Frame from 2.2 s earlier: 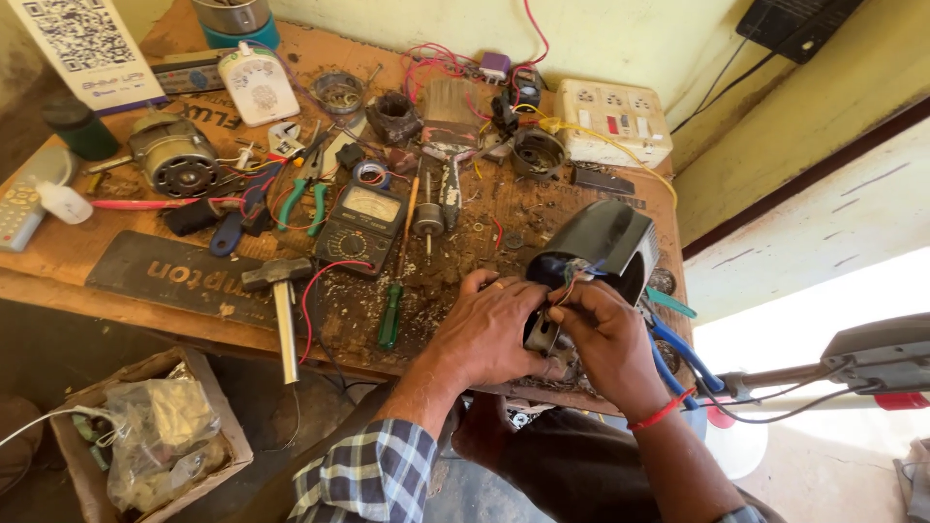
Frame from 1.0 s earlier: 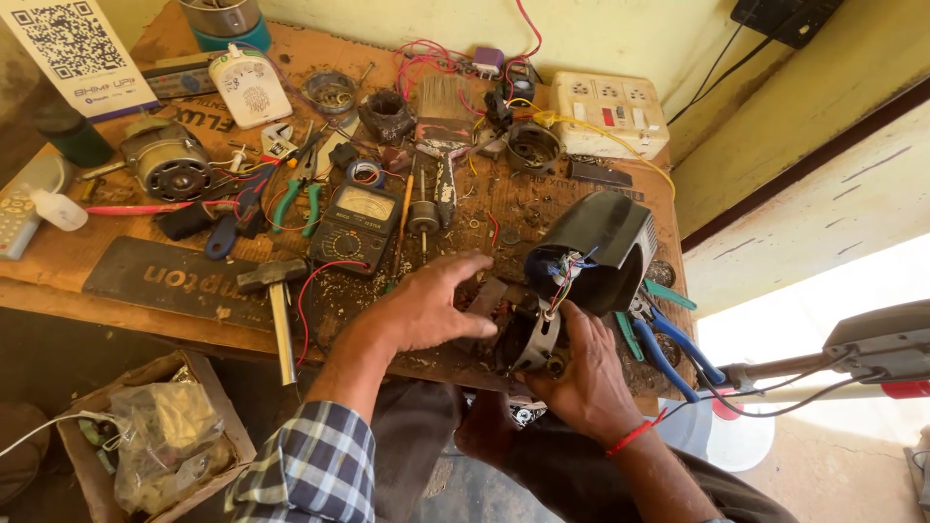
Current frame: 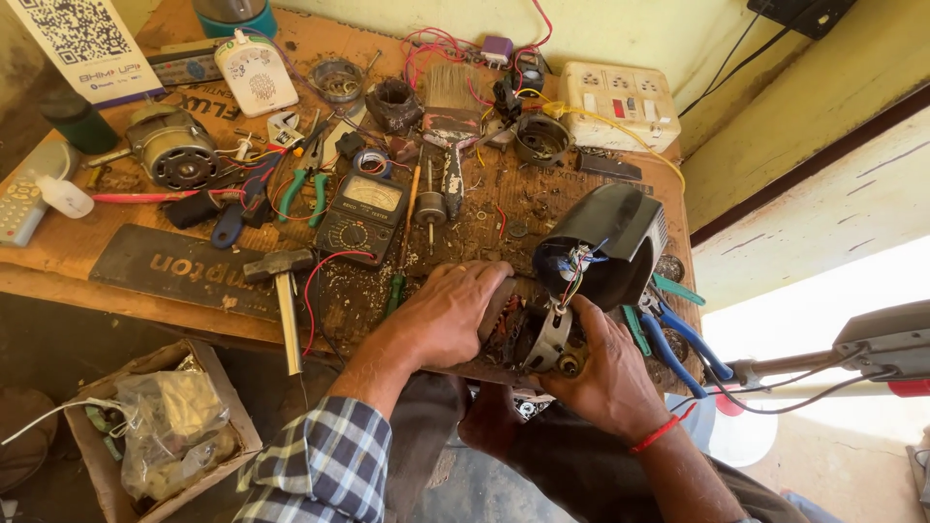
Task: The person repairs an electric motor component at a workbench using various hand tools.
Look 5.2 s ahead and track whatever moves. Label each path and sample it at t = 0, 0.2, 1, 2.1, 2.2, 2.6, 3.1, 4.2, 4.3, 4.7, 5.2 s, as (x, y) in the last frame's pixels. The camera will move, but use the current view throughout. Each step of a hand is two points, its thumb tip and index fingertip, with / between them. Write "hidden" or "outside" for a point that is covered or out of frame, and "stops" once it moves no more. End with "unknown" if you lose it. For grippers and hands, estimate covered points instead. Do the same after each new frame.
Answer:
left hand: (459, 325)/(502, 267) (467, 318)/(506, 258) (482, 347)/(502, 291) (507, 350)/(482, 256) (501, 352)/(482, 259) (513, 335)/(523, 279) (563, 322)/(559, 318) (550, 387)/(543, 272) (554, 393)/(545, 273) (546, 380)/(540, 273) (565, 379)/(552, 275)
right hand: (542, 380)/(572, 296) (544, 377)/(577, 294) (536, 388)/(575, 307) (537, 389)/(576, 313) (535, 388)/(574, 315) (537, 389)/(570, 314) (536, 382)/(566, 301) (575, 355)/(570, 308) (568, 339)/(570, 320) (574, 325)/(582, 322) (577, 313)/(579, 312)

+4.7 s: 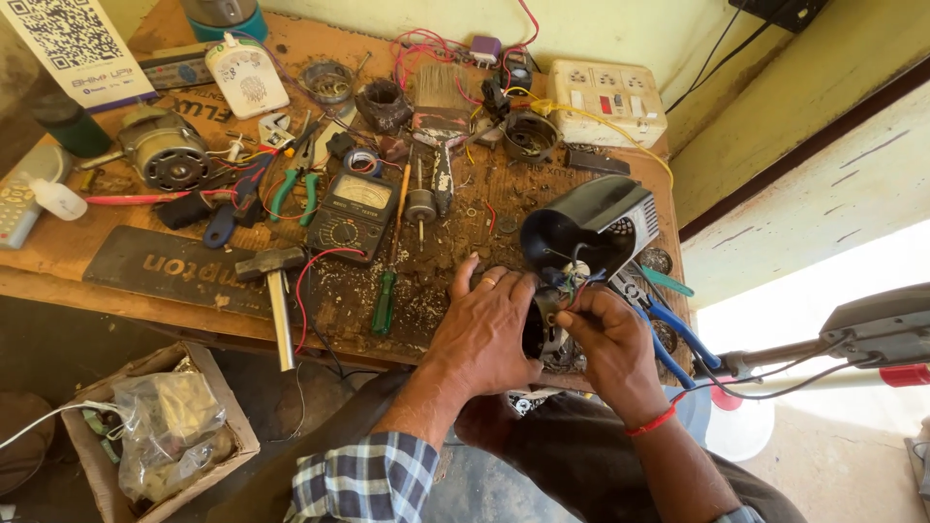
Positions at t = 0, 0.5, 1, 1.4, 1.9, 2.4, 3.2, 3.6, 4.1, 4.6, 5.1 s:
left hand: (533, 371)/(525, 268) (552, 370)/(537, 270) (556, 361)/(536, 274) (549, 366)/(540, 284) (548, 362)/(540, 280) (550, 366)/(528, 270) (522, 351)/(524, 277) (517, 332)/(523, 307) (527, 325)/(530, 312) stops
right hand: (559, 317)/(567, 315) (562, 306)/(564, 305) (556, 317)/(568, 316) (561, 301)/(570, 299) (562, 314)/(573, 320) (566, 316)/(567, 309) (533, 375)/(559, 283) (525, 369)/(549, 301) (525, 367)/(544, 297) (533, 368)/(552, 285) (533, 369)/(545, 288)

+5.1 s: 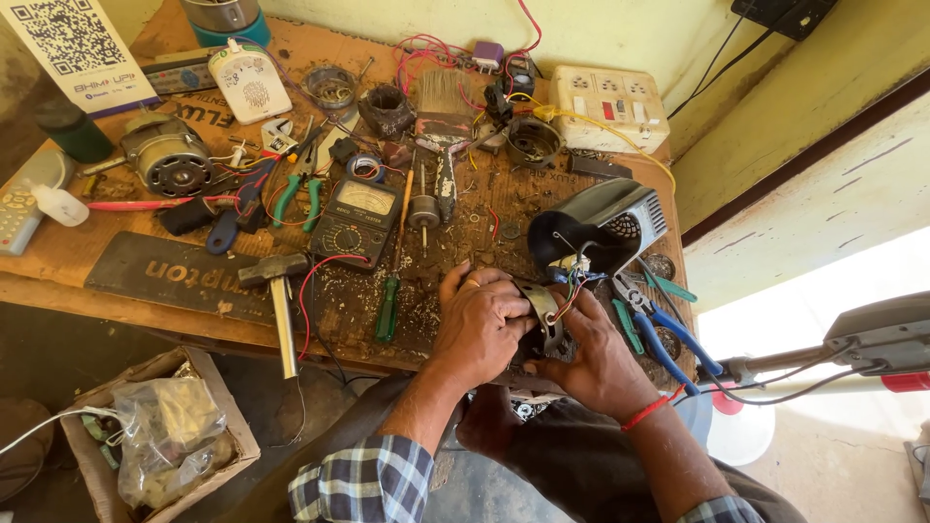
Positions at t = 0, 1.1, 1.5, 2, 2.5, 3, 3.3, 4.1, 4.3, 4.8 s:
left hand: (529, 324)/(532, 316) (499, 362)/(486, 254) (499, 347)/(476, 253) (508, 332)/(481, 269) (516, 319)/(479, 265) (517, 320)/(486, 271) (513, 324)/(487, 280) (513, 321)/(495, 297) (514, 321)/(491, 290) (521, 324)/(480, 273)
right hand: (533, 371)/(546, 290) (529, 365)/(559, 280) (527, 364)/(563, 279) (519, 363)/(564, 280) (513, 362)/(559, 285) (521, 369)/(561, 291) (528, 372)/(559, 296) (557, 338)/(557, 309) (553, 331)/(554, 316) (554, 326)/(557, 315)

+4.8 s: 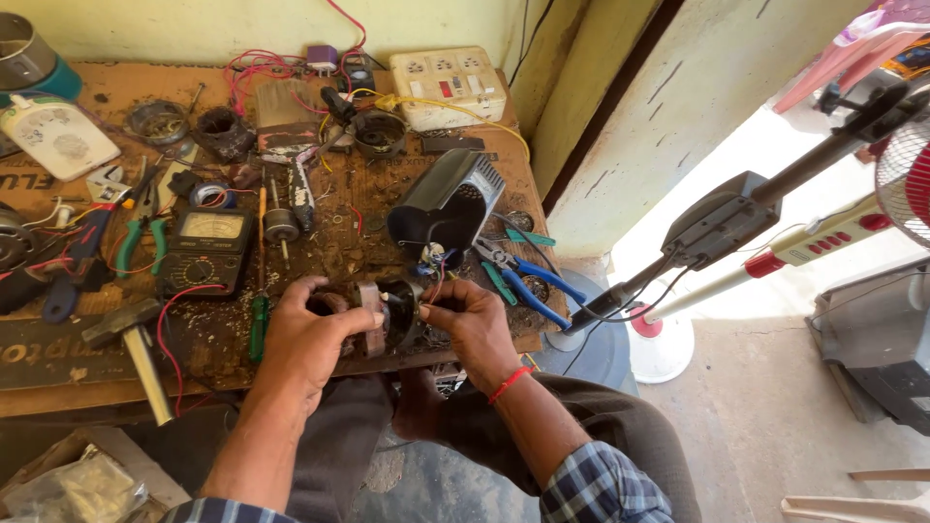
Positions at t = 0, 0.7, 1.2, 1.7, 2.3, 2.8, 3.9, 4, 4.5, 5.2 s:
black plastic fan motor housing with wires: (448, 205) (438, 206) (439, 210) (440, 211) (437, 213) stops
left hand: (375, 319)/(336, 279) (362, 325)/(320, 282) (357, 325)/(316, 281) (358, 325)/(325, 280) (364, 323)/(351, 285) (360, 318)/(362, 289) (361, 317)/(366, 294) (360, 317)/(367, 294) (361, 316)/(369, 297) (353, 314)/(362, 298)
right hand: (423, 310)/(426, 298) (418, 316)/(416, 304) (417, 319)/(413, 306) (420, 317)/(417, 307) (427, 311)/(431, 301) (419, 326)/(422, 301) (409, 364)/(418, 299) (408, 365)/(416, 301) (407, 370)/(407, 299) (421, 358)/(431, 295)

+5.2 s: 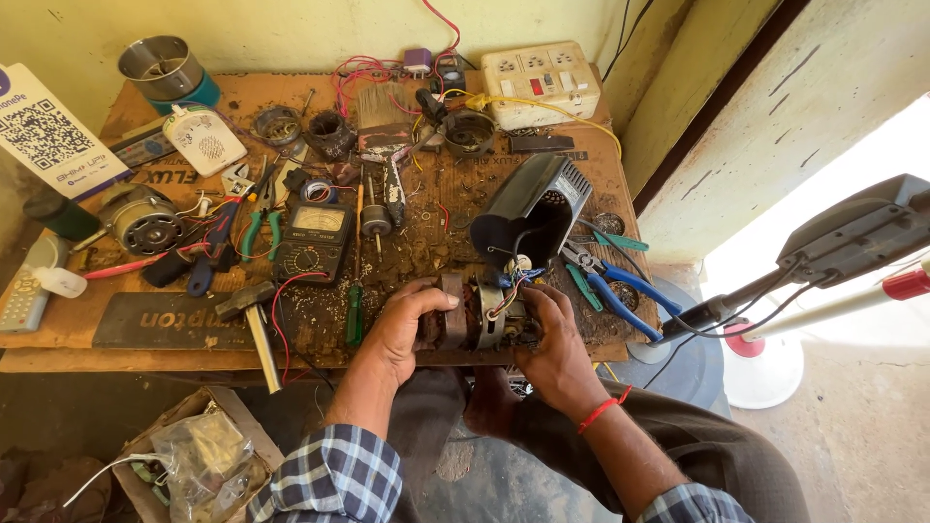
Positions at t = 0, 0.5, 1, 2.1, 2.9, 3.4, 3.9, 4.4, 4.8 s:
brown motor stator with copper windings: (449, 312) (449, 310) (449, 307) (460, 312) (465, 321) stops
left hand: (450, 301)/(458, 287) (451, 301)/(458, 287) (448, 298)/(455, 272) (456, 289)/(472, 288) (461, 297)/(475, 299) (469, 302)/(477, 296) stops
right hand: (512, 350)/(524, 289) (506, 353)/(525, 314) (520, 322)/(526, 302) (528, 316)/(539, 290) (519, 325)/(522, 286) (523, 317)/(516, 289) (523, 312)/(516, 284) (526, 315)/(517, 294) (525, 316)/(517, 294)

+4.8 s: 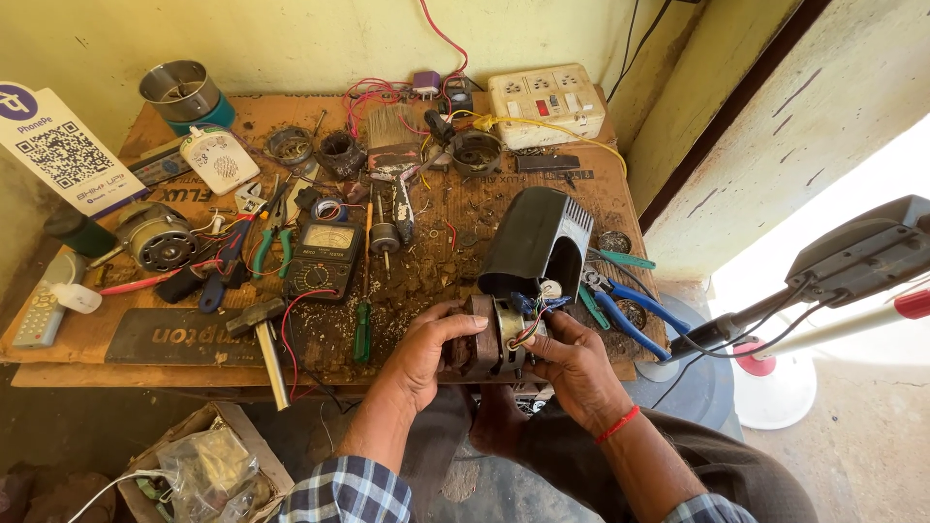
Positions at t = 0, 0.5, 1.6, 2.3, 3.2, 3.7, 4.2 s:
left hand: (478, 321)/(487, 308) (475, 321)/(488, 312) (471, 323)/(488, 322) (475, 320)/(485, 311) (476, 323)/(486, 315) (471, 328)/(483, 321) (466, 333)/(473, 331)

